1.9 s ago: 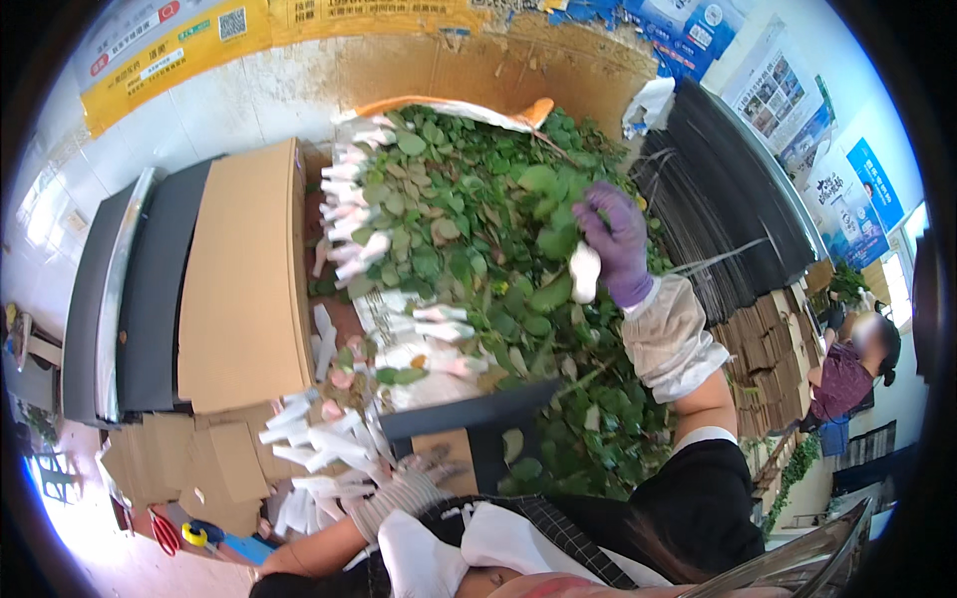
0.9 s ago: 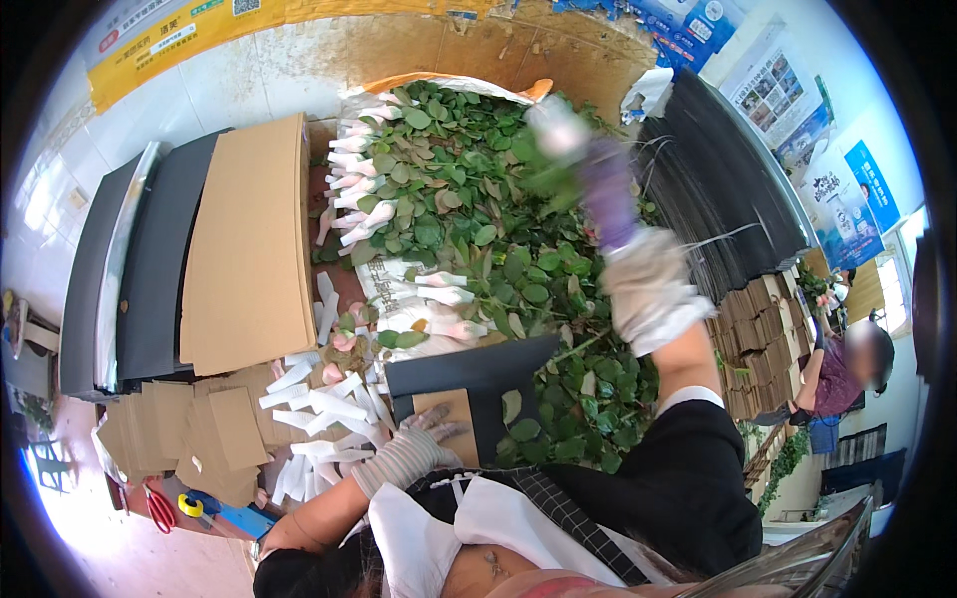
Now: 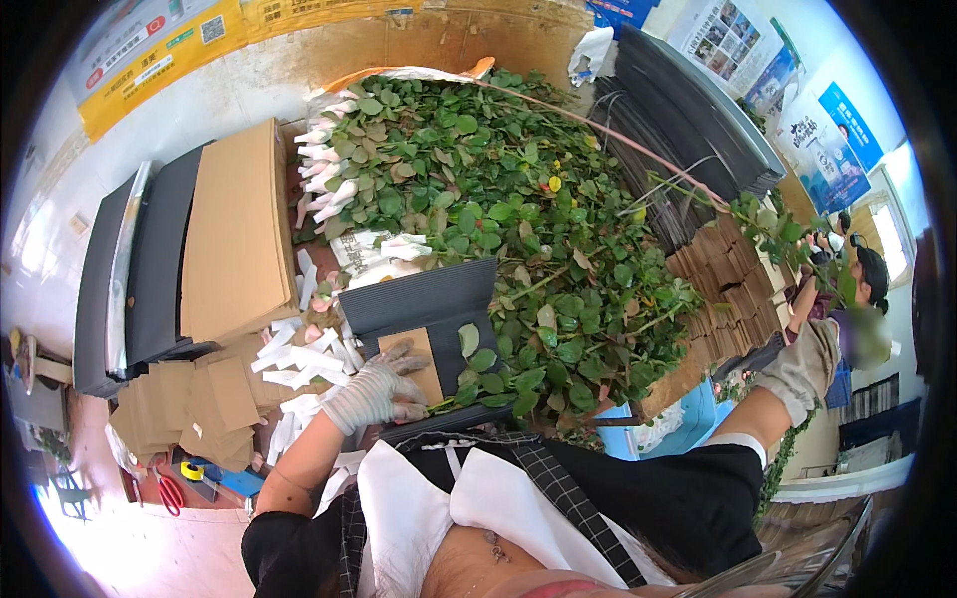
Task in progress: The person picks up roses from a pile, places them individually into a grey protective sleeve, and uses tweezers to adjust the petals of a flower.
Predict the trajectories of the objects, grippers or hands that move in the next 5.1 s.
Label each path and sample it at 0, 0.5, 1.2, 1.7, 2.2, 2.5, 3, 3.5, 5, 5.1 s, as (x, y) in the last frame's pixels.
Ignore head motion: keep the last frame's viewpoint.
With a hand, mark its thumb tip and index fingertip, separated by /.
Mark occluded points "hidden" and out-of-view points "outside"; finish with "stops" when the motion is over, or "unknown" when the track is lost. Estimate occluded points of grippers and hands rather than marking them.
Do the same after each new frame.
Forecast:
pink rose with leafy stem: (808, 257) (600, 250) (824, 341) (472, 327) (437, 388) (433, 394) (427, 390) (426, 394) hidden hidden
white mesh bud sleeve: (549, 200) (595, 285) (894, 431) (419, 327) (401, 398) (398, 402) hidden hidden hidden hidden
thin pinkish-brown string: (613, 135) (517, 119) (595, 142) (485, 163) (485, 163) (485, 163) (485, 163) (485, 163) (512, 152) (527, 158)
left hand: (419, 419)/(420, 405) (406, 414)/(413, 398) (411, 420)/(409, 409) (414, 412)/(418, 403) (413, 431)/(414, 413) (390, 413)/(383, 401) (391, 424)/(404, 411) (383, 391)/(376, 364) (401, 415)/(410, 408) (399, 417)/(405, 408)
right hand: (845, 253)/(848, 246) (635, 229)/(619, 211) (783, 270)/(777, 235) (455, 338)/(444, 312) (465, 387)/(436, 376) (464, 388)/(439, 378) (461, 386)/(426, 377) (459, 392)/(425, 383) (543, 211)/(553, 215) (560, 177)/(564, 181)

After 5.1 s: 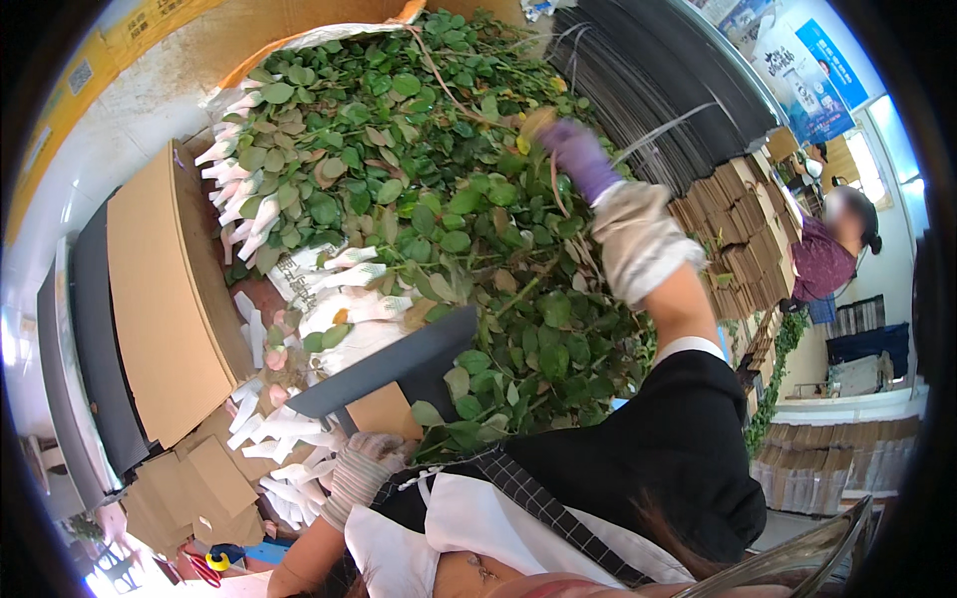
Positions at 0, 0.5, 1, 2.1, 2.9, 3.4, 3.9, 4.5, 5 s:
pink rose with leafy stem: hidden hidden hidden outside (682, 346) (637, 417) (761, 440) (400, 439) (394, 441)
pink rose with leafy stem: hidden hidden hidden (426, 113) (398, 259) stops
white mesh bud sleeve: hidden hidden hidden outside (714, 274) (608, 379) (479, 415) (395, 431) (307, 479)
white mesh bud sleeve: hidden hidden hidden (406, 94) (385, 287) stops
thin pinkish-brown string: (486, 120) (461, 158) (456, 49) hidden hidden hidden hidden hidden hidden
left hand: (396, 464)/(400, 455) (394, 458)/(401, 443) (417, 453)/(412, 426) (408, 457)/(414, 440) (419, 467)/(401, 438) (402, 457)/(400, 442) (396, 459)/(393, 451) (370, 446)/(363, 429) (305, 499)/(291, 491)
right hand: (531, 138)/(535, 141) (636, 203)/(620, 209) (331, 94)/(330, 98) (422, 9)/(428, 4) (674, 312)/(615, 249) (611, 398)/(575, 309) (670, 373)/(642, 292) (442, 419)/(412, 407) (442, 408)/(411, 412)

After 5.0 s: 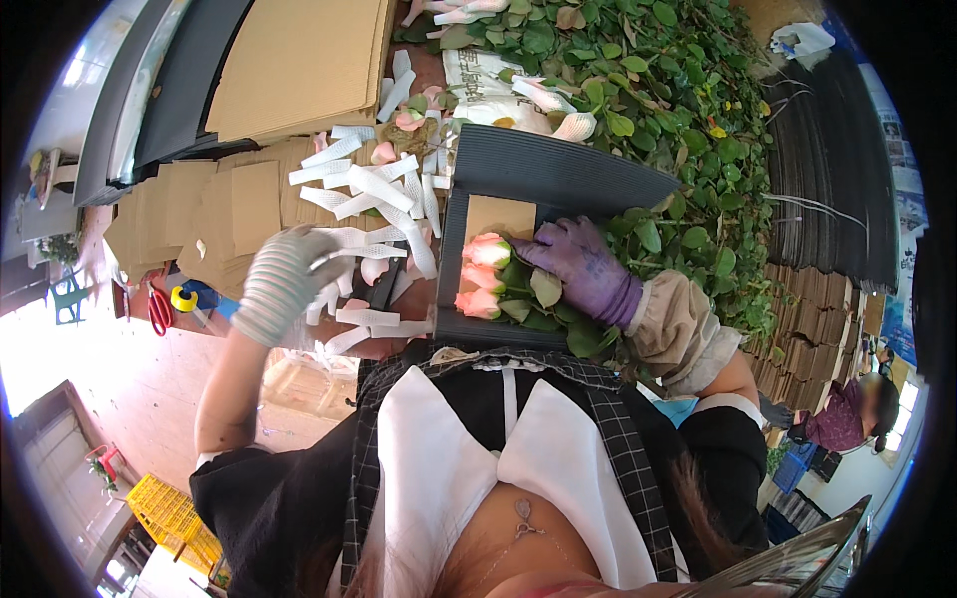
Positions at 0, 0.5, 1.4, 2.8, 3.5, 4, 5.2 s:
pink rose with leafy stem: (592, 118) (592, 118) (903, 276) (874, 485) (616, 379) (629, 388) hidden
white mesh bud sleeve: (573, 129) (573, 129) hidden hidden (575, 325) (348, 310) hidden
left hand: (342, 272)/(330, 257) (493, 301)/(505, 276) (493, 293)/(504, 271) (491, 286)/(498, 268) (599, 298)/(647, 322) (387, 369)/(397, 325) (481, 291)/(503, 269)
right hand: (547, 266)/(517, 250) (644, 130)/(624, 97) unknown

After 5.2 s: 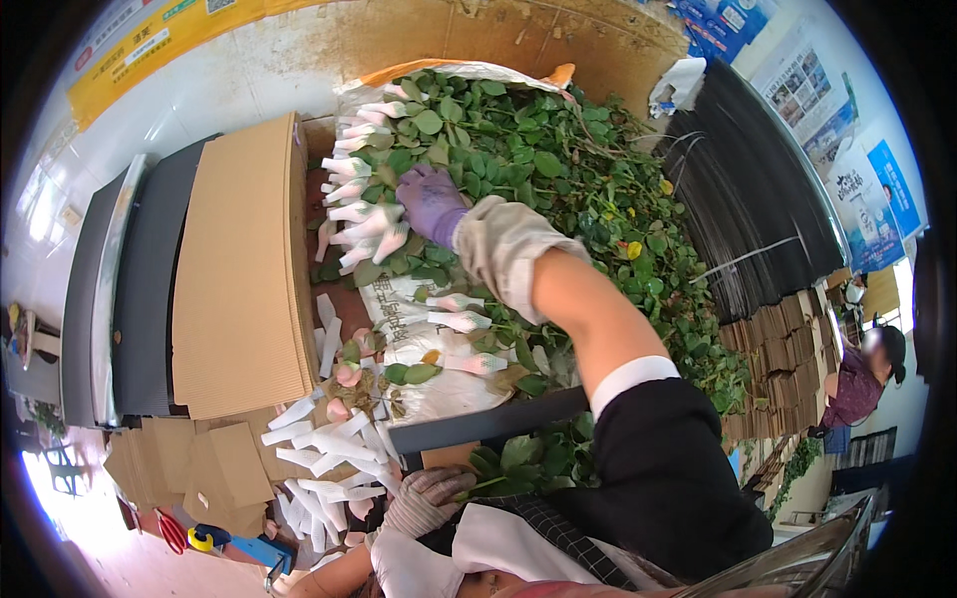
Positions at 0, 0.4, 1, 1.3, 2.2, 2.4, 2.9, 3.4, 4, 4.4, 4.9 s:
pink rose with leafy stem: (419, 212) (802, 167) (533, 456) (586, 455) (477, 444) (474, 446) (485, 446) hidden hidden hidden hidden
white mesh bud sleeve: (390, 242) (882, 168) (490, 488) (293, 542) hidden hidden hidden hidden hidden hidden hidden
left hand: (458, 501)/(471, 481) (464, 507)/(473, 492) (430, 526)/(513, 484) (266, 533)/(298, 550) (485, 506)/(474, 477) (486, 507)/(479, 478) (431, 483)/(417, 463) (481, 507)/(480, 480) (462, 504)/(464, 472) (472, 506)/(469, 473) (462, 495)/(482, 476)
right hand: (415, 209)/(409, 200) (826, 146)/(817, 118) (533, 459)/(515, 444) (589, 443)/(589, 431) (516, 454)/(482, 444) (511, 454)/(478, 444) (518, 455)/(490, 448) (514, 466)/(488, 454) (612, 412)/(599, 405) (605, 298)/(597, 275) (476, 105)/(472, 98)

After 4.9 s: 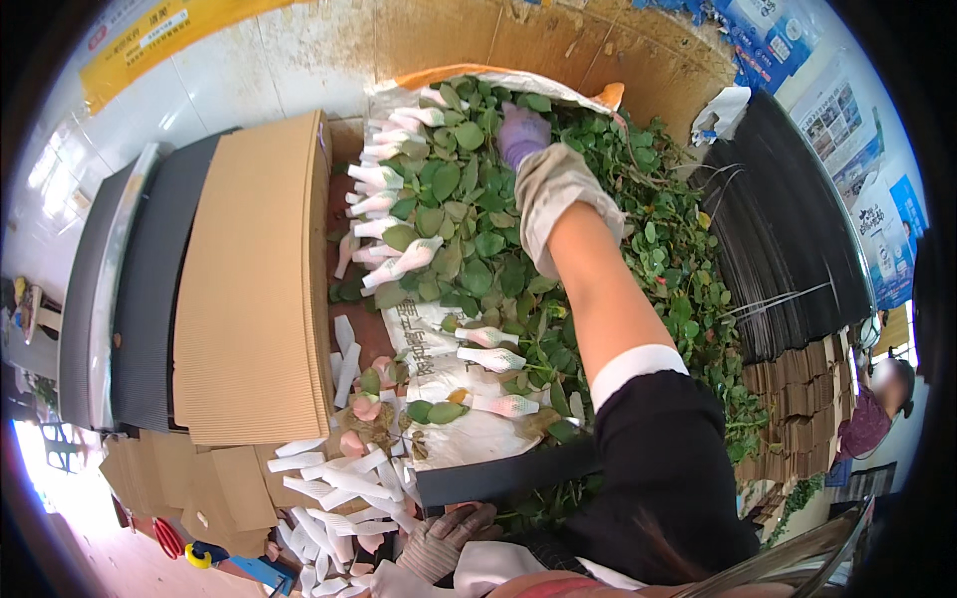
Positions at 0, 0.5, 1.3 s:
pink rose with leafy stem: (476, 123) (489, 142) (765, 228)
white mesh bud sleeve: (422, 115) (428, 146) (829, 211)
left hand: (477, 539)/(500, 522) (474, 535)/(487, 518) (481, 542)/(480, 509)
right hand: (512, 122)/(509, 114) (514, 156)/(521, 141) (763, 160)/(756, 133)

